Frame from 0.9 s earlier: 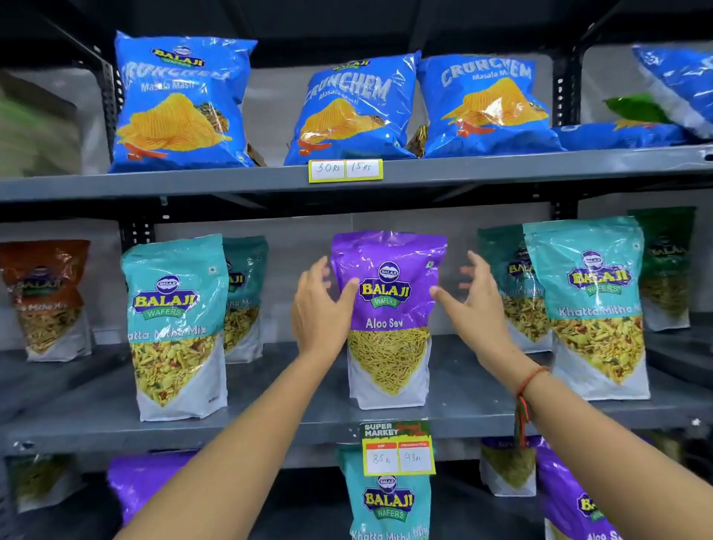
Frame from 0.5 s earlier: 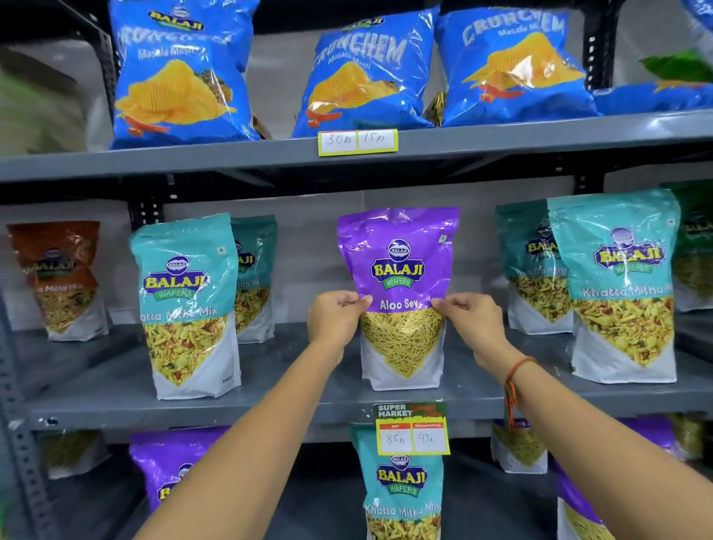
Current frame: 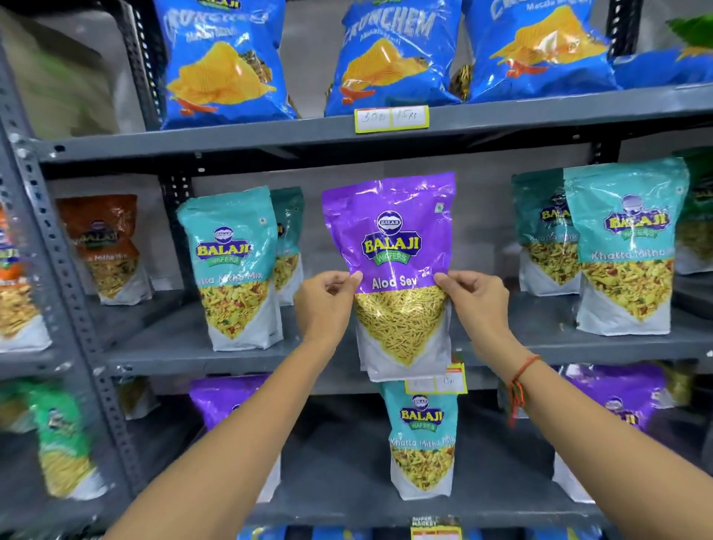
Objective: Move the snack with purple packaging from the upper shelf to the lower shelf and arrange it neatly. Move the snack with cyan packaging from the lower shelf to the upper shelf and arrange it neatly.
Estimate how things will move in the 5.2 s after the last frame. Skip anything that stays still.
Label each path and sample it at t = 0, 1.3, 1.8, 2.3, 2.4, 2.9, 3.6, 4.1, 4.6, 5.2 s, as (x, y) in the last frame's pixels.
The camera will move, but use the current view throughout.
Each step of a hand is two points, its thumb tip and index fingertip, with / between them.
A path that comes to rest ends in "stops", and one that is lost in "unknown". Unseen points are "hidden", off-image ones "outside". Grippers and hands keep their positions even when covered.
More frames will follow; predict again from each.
purple Balaji Aloo Sev pouch: (396, 278) (320, 439) (325, 435) stops
cyan Balaji Khatta Mitha Mix pouch: (421, 438) (421, 438) (421, 438) (423, 439) (424, 444) (434, 498) (399, 261) (398, 268) (400, 267) (427, 261)
left hand: (359, 272)/(357, 280) (295, 450)/(292, 451) (381, 448)/(375, 439) (394, 424)/(393, 433) (395, 429)/(394, 440) (399, 486)/(394, 490) (361, 241)/(361, 247) (371, 254)/(364, 257) (397, 338)/(379, 315) (424, 332)/(399, 304)
right hand: (436, 276)/(434, 278) (348, 442)/(353, 453) (432, 453)/(431, 452) (452, 431)/(450, 438) (453, 433)/(450, 441) (474, 477)/(476, 477) (438, 243)/(449, 269) (432, 256)/(431, 259) (415, 336)/(421, 301) (440, 332)/(445, 298)

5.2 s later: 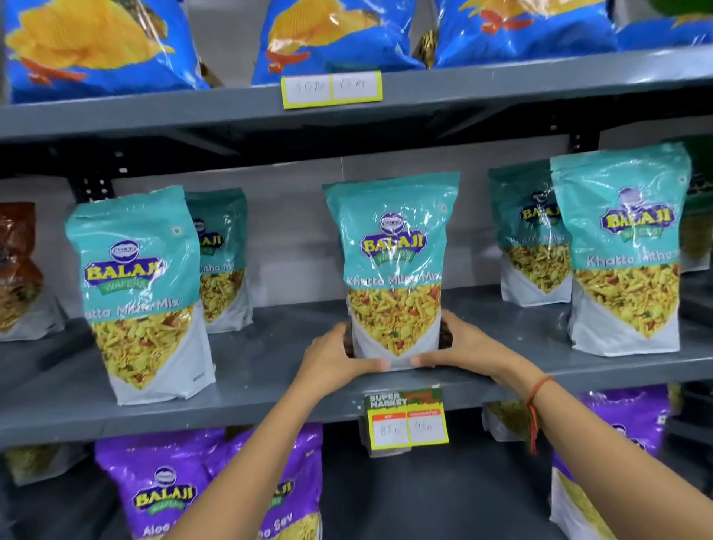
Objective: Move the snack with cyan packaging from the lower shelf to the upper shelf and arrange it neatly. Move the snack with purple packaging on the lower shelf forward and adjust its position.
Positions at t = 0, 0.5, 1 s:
left hand: (392, 367)/(362, 329) (245, 456)/(240, 442) outside
right hand: (412, 364)/(417, 317) (343, 498)/(346, 470) outside/(313, 533)

